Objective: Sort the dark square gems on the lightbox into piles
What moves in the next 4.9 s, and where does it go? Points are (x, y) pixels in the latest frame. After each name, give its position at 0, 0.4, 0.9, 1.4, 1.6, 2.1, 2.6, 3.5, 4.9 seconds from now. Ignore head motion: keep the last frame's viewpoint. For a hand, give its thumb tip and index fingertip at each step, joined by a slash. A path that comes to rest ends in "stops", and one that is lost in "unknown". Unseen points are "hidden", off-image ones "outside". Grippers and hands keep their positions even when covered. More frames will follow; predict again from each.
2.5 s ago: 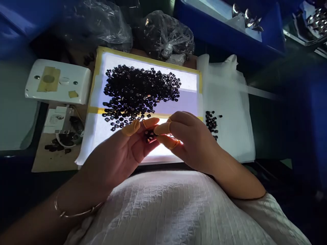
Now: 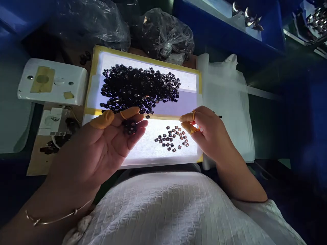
handful of dark square gems: (130, 127) (128, 125) (139, 132) (133, 128) (132, 128) (149, 133) (139, 126) (137, 123) (144, 129)
left hand: (117, 108)/(127, 110) (114, 105)/(123, 110) (128, 114)/(146, 115) (119, 110)/(132, 113) (121, 110)/(126, 119) (137, 114)/(156, 115) (127, 105)/(139, 107) (122, 105)/(135, 105) (132, 111)/(149, 113)
right hand: (189, 124)/(181, 125) (179, 132)/(174, 139) (158, 130)/(155, 132) (176, 132)/(170, 140) (175, 131)/(171, 139) (164, 127)/(162, 133) (183, 128)/(169, 130) (196, 125)/(183, 122) (181, 131)/(179, 138)

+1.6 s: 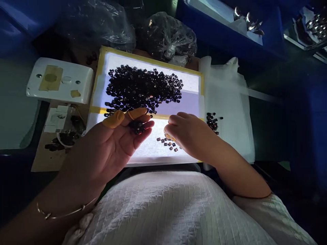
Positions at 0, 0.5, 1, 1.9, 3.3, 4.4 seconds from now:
handful of dark square gems: (137, 127) (152, 132) (143, 125) (141, 122) (148, 128) (155, 133)
left hand: (126, 109)/(132, 117) (142, 113)/(160, 115) (132, 105)/(144, 106) (127, 104)/(140, 105) (137, 110)/(153, 112) (146, 114)/(161, 117)
right hand: (177, 131)/(173, 139) (167, 126)/(165, 132) (184, 128)/(171, 130) (197, 125)/(185, 122) (183, 131)/(181, 137) (182, 118)/(174, 122)

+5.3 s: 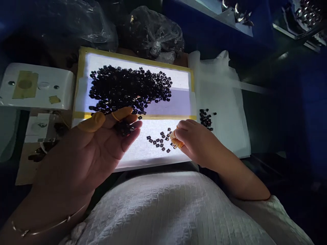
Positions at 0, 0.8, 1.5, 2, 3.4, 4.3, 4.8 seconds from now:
handful of dark square gems: (124, 127) (121, 126) (120, 127) (130, 127) (135, 127) (137, 131) (135, 132)
left hand: (105, 109)/(123, 112) (106, 109)/(115, 111) (103, 109)/(113, 113) (113, 109)/(127, 111) (121, 108)/(138, 110) (124, 113)/(141, 117) (120, 113)/(138, 115)
right hand: (179, 139)/(181, 147) (165, 127)/(162, 133) (191, 125)/(176, 127) (195, 134)/(181, 129) (181, 135)/(177, 141) (174, 128)/(171, 136) (174, 136)/(172, 144)

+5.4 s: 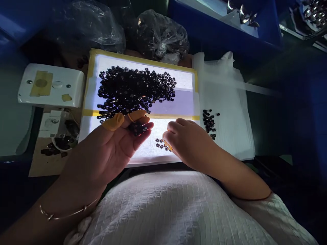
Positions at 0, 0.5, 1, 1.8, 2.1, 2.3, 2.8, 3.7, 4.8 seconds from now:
handful of dark square gems: (138, 128) (153, 136) (143, 128) (143, 128) (143, 128) (145, 128) (151, 132) (153, 131) (139, 127)
left hand: (124, 109)/(141, 113) (144, 118)/(160, 120) (131, 110)/(146, 114) (132, 110)/(146, 113) (132, 111)/(147, 114) (129, 111)/(148, 114) (140, 115)/(156, 118) (144, 114)/(159, 117) (128, 109)/(140, 110)
right hand: (174, 138)/(172, 145) (182, 122)/(176, 125) (190, 139)/(180, 133) (191, 138)/(182, 137) (188, 139)/(184, 143) (186, 141)/(183, 146) (181, 132)/(178, 137) (178, 119)/(174, 122) (192, 140)/(193, 148)

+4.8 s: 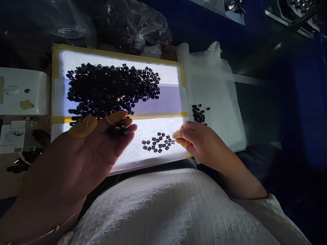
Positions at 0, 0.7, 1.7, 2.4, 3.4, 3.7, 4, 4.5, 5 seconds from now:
handful of dark square gems: (120, 131) (141, 137) (132, 134) (131, 135) (128, 134) (125, 134) (127, 137) (127, 137) (111, 133)
left hand: (102, 113)/(118, 112) (131, 120)/(146, 121) (114, 119)/(132, 119) (115, 120)/(130, 119) (111, 118)/(128, 119) (107, 119)/(124, 117) (110, 120)/(130, 119) (110, 121)/(130, 119) (92, 116)/(111, 113)
right hand: (182, 138)/(182, 146) (172, 134)/(171, 138) (178, 141)/(177, 144) (177, 148)/(176, 155) (174, 144)/(175, 154) (172, 146)/(169, 153) (166, 139)/(166, 147) (173, 135)/(162, 131) (175, 139)/(165, 142)

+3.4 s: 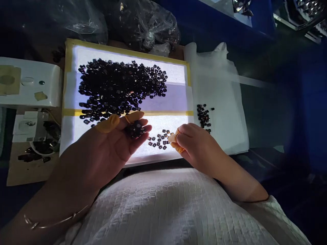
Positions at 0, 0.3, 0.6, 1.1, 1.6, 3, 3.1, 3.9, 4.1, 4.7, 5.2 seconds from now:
handful of dark square gems: (135, 129) (133, 129) (134, 131) (134, 132) (120, 127) (125, 124) (125, 124) (124, 124) (123, 124) (121, 128) (137, 136)
left hand: (120, 112)/(136, 114) (116, 113)/(133, 112) (119, 115)/(138, 114) (119, 115)/(138, 114) (102, 110)/(120, 107) (108, 106)/(125, 108) (109, 106)/(126, 107) (104, 106)/(122, 107) (103, 107)/(120, 107) (105, 110)/(116, 112) (126, 119)/(142, 119)
right hand: (179, 142)/(180, 151) (176, 143)/(173, 150) (171, 136)/(171, 144) (178, 132)/(168, 128) (180, 137)/(169, 139) (177, 138)/(171, 130) (178, 138)/(171, 130) (177, 138)/(171, 130) (177, 137)/(170, 130) (173, 148)/(172, 156) (174, 125)/(167, 125)

